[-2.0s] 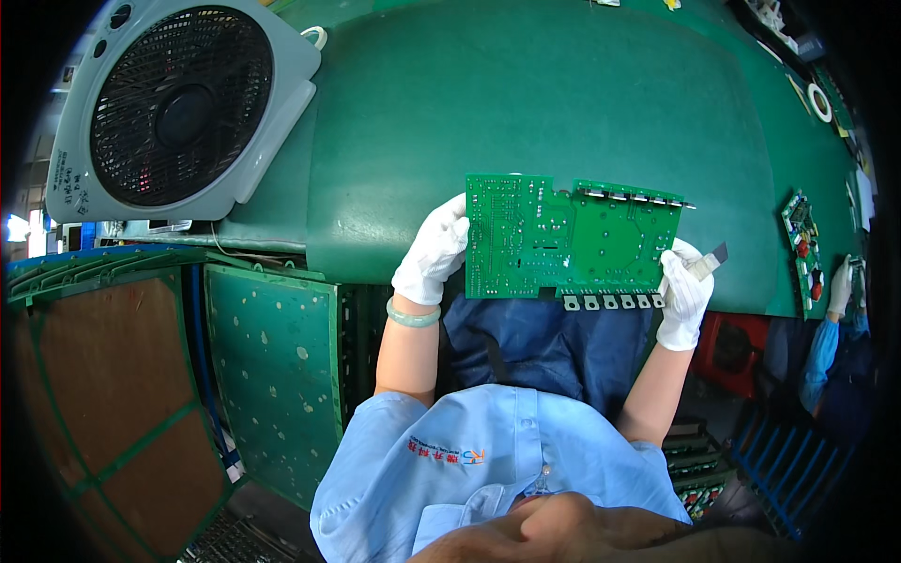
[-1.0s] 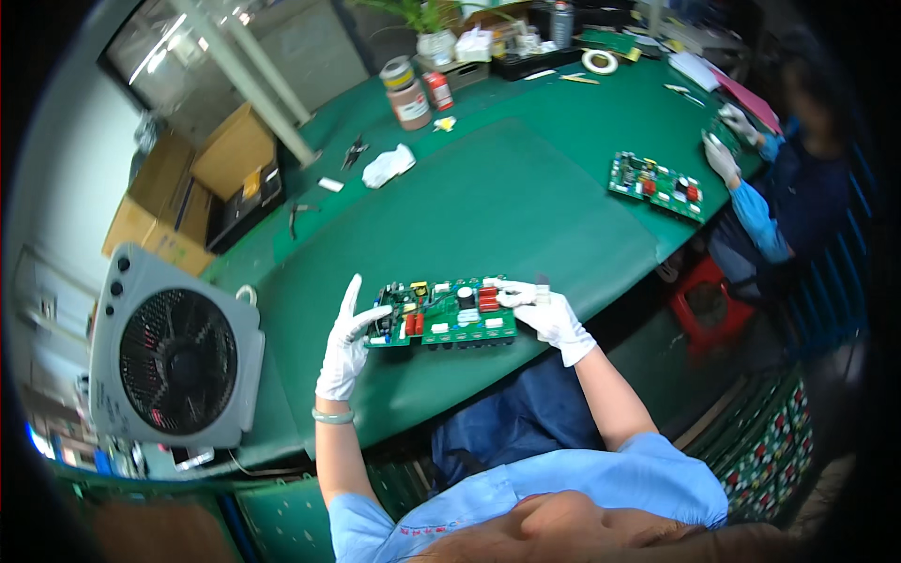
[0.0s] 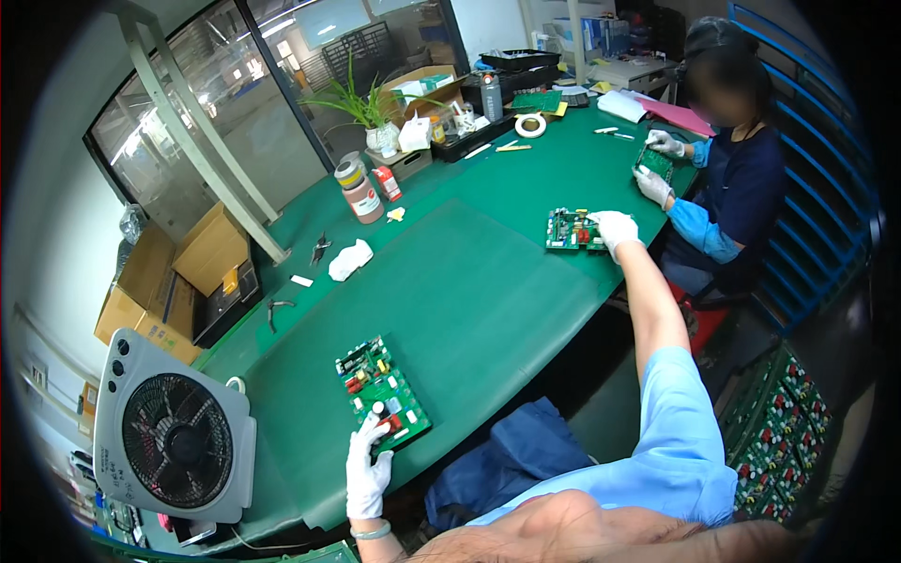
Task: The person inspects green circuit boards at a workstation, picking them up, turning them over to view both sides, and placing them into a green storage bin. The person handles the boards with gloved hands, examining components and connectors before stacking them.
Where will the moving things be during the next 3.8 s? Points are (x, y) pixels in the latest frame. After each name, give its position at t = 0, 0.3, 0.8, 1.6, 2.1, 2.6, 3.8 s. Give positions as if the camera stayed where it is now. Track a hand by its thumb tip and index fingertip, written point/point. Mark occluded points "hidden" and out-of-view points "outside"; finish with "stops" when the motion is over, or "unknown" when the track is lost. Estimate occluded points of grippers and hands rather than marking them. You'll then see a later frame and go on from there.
green circuit board: (381, 393) (376, 397) (376, 401) (361, 400) (358, 415) outside outside
green circuit board: (586, 231) (557, 264) (450, 362) (430, 381) (424, 390) outside outside
small utility knife: hidden hidden (448, 323) (484, 287) (491, 284) hidden hidden
left hand: (391, 456)/(388, 432) (374, 460)/(377, 439) (373, 403)/(345, 385) (423, 365)/(381, 374) (396, 381)/(388, 390) outside outside
right hand: (599, 218)/(599, 221) (555, 248)/(559, 249) (434, 345)/(445, 352) (471, 300)/(464, 299) (476, 295)/(471, 293) (471, 282)/(465, 277) (480, 259)/(480, 283)

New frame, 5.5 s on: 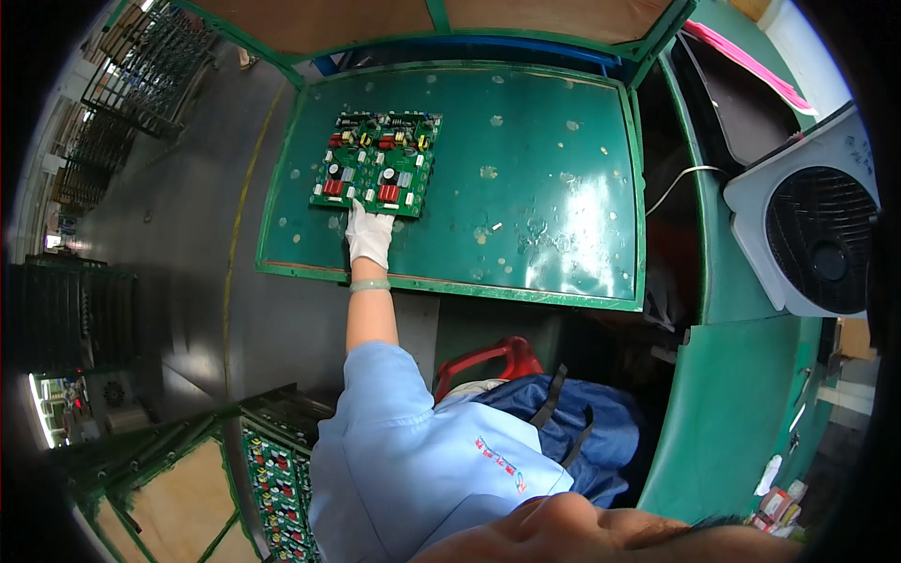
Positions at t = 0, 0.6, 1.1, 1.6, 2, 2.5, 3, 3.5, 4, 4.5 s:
green circuit board: (346, 160) (340, 159) (333, 126) (339, 127) (346, 125) (359, 123) (381, 120) stops
green circuit board: (401, 163) (396, 162) (375, 117) (379, 124) (377, 130) (372, 139) (365, 153) stops
green circuit board: hidden hidden hidden hidden outside outside (677, 480) (678, 473) (674, 462) (671, 440)
small utility knife: hidden hidden hidden hidden hidden hidden (682, 504) (671, 536) (666, 536) (642, 537)
left hand: (356, 199)/(359, 189) (346, 194)/(359, 202) (357, 160)/(342, 154) (363, 147)/(356, 142) (366, 128)/(355, 124) (609, 179)/(611, 161) (653, 465)/(658, 455) (649, 471)/(655, 465) (634, 463)/(643, 453) (627, 449)/(636, 440)
right hand: (672, 549)/(665, 543) (673, 552)/(666, 549) (673, 562)/(667, 562) outside outside outside (682, 504)/(692, 479) (681, 525)/(686, 512) (672, 524)/(677, 516) (645, 526)/(651, 525)

